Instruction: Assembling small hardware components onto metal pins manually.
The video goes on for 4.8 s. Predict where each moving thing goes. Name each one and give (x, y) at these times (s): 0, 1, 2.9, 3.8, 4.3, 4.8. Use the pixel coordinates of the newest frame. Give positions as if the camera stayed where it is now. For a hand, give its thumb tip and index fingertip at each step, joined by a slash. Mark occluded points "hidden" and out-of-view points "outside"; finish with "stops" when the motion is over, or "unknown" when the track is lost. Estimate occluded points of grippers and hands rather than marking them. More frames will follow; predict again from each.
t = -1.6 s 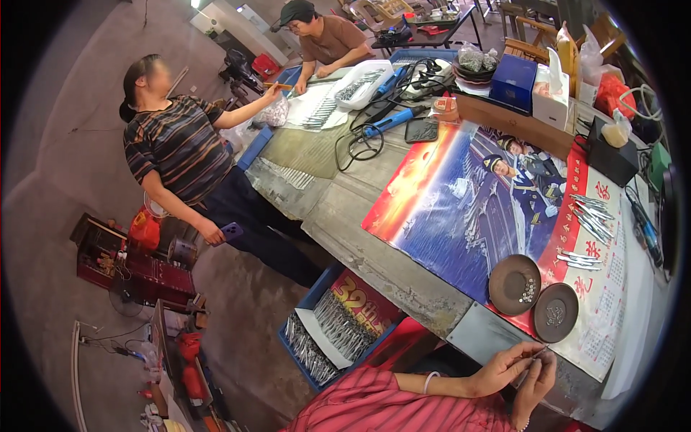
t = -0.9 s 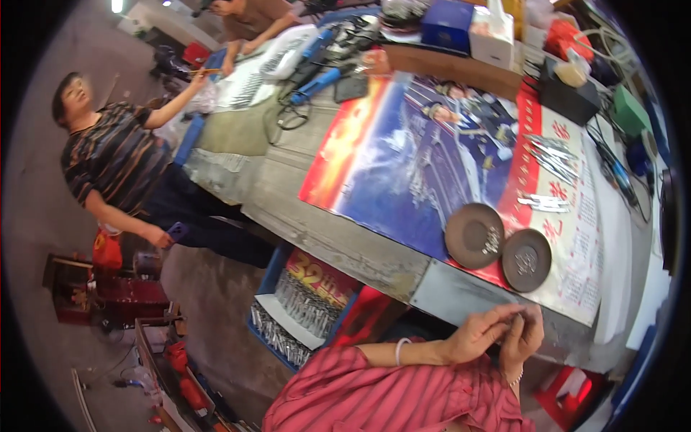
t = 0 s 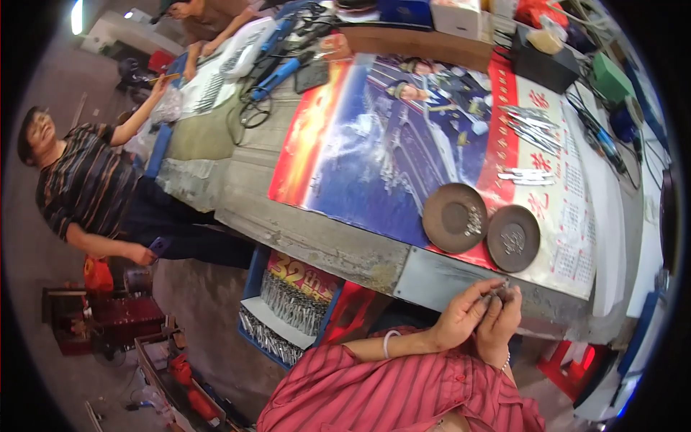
slim silver metal pin: (500, 291) (476, 300) hidden hidden hidden hidden
left hand: (487, 302)/(499, 279) (469, 313)/(476, 289) (257, 289)/(256, 283) (469, 200)/(479, 192) (511, 164)/(518, 159) (502, 159)/(517, 151)
right hand: (496, 297)/(499, 293) (482, 311)/(486, 309) (464, 310)/(466, 307) (536, 309)/(540, 306) (523, 305)/(530, 303) (521, 304)/(527, 303)

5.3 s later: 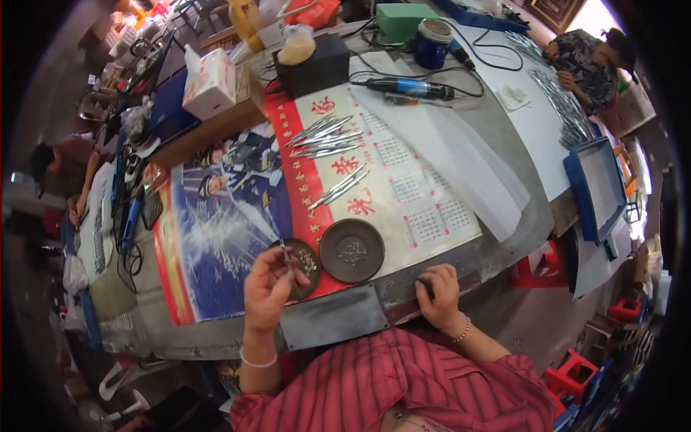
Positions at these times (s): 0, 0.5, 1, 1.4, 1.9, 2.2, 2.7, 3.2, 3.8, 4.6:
slim silver metal pin: (286, 257) (324, 318) (325, 315) (336, 315) (352, 317) (351, 321) (362, 332) (350, 339) (313, 324) (303, 320)
left hand: (291, 274)/(288, 249) (319, 331)/(320, 306) (326, 327)/(329, 307) (336, 322)/(343, 308) (352, 320)/(358, 310) (349, 329)/(349, 318) (354, 336)/(347, 332) (352, 343)/(341, 336) (314, 331)/(313, 322) (305, 323)/(306, 313)
right hand: (419, 284)/(422, 279) (363, 250)/(364, 243) (358, 242)/(355, 235) (369, 238)/(374, 234) (374, 246)/(377, 244) (354, 288)/(359, 279) (354, 327)/(349, 314) (350, 344)/(349, 332) (331, 276)/(329, 269) (330, 287)/(329, 283)

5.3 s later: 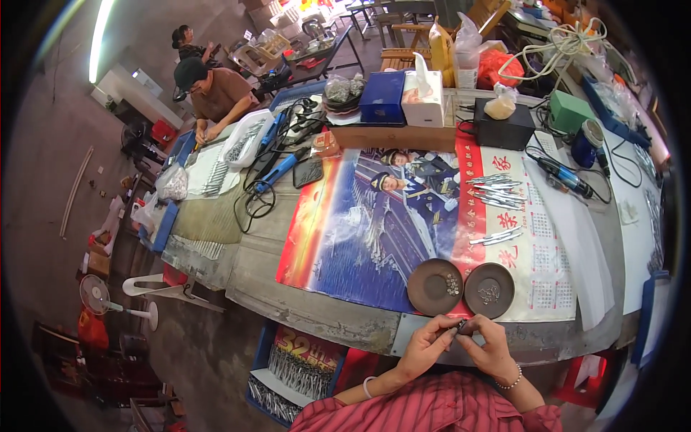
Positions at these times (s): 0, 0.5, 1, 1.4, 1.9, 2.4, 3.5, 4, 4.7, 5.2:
slim silver metal pin: (456, 327) (466, 331) (464, 334) (460, 331) (465, 334) (473, 342) (474, 342) (465, 345) (444, 337) (464, 332)
left hand: (451, 335)/(459, 322) (460, 341)/(468, 323) (461, 343)/(468, 325) (456, 341)/(460, 325) (460, 348)/(465, 331) (469, 353)/(472, 343) (467, 356)/(472, 343) (460, 351)/(462, 340) (443, 343)/(450, 333) (460, 340)/(470, 332)
right hand: (460, 340)/(466, 334) (469, 336)/(475, 332) (468, 337)/(476, 331) (465, 336)/(471, 331) (469, 341)/(471, 335) (477, 343)/(479, 339) (478, 333)/(510, 305) (470, 332)/(501, 305) (512, 341)/(517, 338) (503, 346)/(506, 345)

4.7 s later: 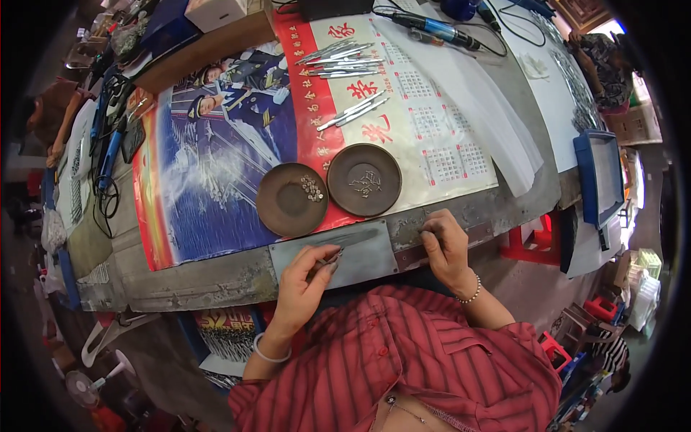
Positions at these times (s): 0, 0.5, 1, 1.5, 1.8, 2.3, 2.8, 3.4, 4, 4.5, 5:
slim silver metal pin: (330, 257) (356, 240) (363, 240) (359, 254) (350, 250) (353, 251) (366, 255) (364, 259) (361, 254) (357, 262) (358, 261)
left hand: (332, 265)/(336, 250) (354, 252)/(363, 237) (342, 254)/(358, 238) (353, 266)/(361, 244) (343, 264)/(345, 238) (353, 267)/(348, 246) (362, 269)/(356, 251) (358, 272)/(353, 255) (357, 268)/(354, 252) (355, 267)/(351, 253) (354, 275)/(351, 266)
right hand: (421, 234)/(427, 229) (414, 242)/(418, 239) (408, 243)/(415, 239) (380, 262)/(383, 254) (361, 254)/(363, 244) (354, 254)/(361, 249) (364, 251)/(368, 252) (359, 254)/(365, 251) (364, 252)/(369, 251) (350, 257)/(362, 254) (359, 264)/(365, 258)

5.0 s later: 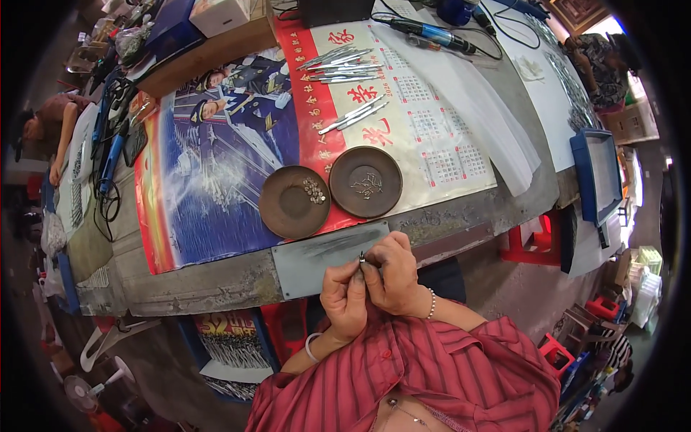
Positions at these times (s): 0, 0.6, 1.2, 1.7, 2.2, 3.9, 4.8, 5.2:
slim silver metal pin: (361, 261) (366, 262) (380, 258) (366, 259) (360, 258) (371, 262) (222, 348) hidden
left hand: (357, 276)/(354, 267) (360, 276)/(354, 257) (373, 278)/(369, 250) (362, 277)/(357, 264) (359, 277)/(354, 268) (363, 279)/(359, 258) (224, 349)/(219, 343) (236, 351)/(228, 345)
right hand: (362, 264)/(368, 258) (363, 267)/(371, 257) (380, 254)/(381, 250) (360, 272)/(369, 265) (365, 271)/(370, 264) (365, 267)/(373, 261) (337, 282)/(345, 278) (345, 286)/(348, 285)

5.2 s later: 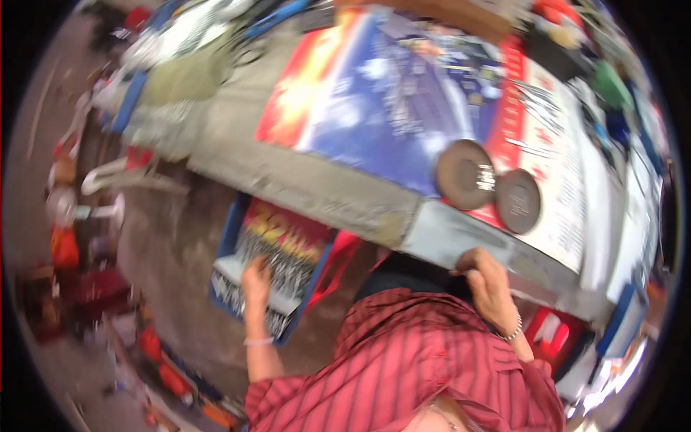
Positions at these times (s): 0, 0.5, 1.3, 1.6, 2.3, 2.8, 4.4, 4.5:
slim silver metal pin: (539, 146) (539, 146) (542, 141) (543, 142) (444, 193) (474, 225) (509, 257) (508, 261)
left hand: (266, 269)/(263, 258) (457, 173)/(466, 164) (525, 141)/(524, 135) (527, 138)/(529, 135) (429, 207)/(432, 188) (462, 237)/(468, 224) (485, 269)/(495, 259) (483, 267)/(492, 257)
right hand: (468, 271)/(464, 271) (567, 245)/(536, 219) unknown

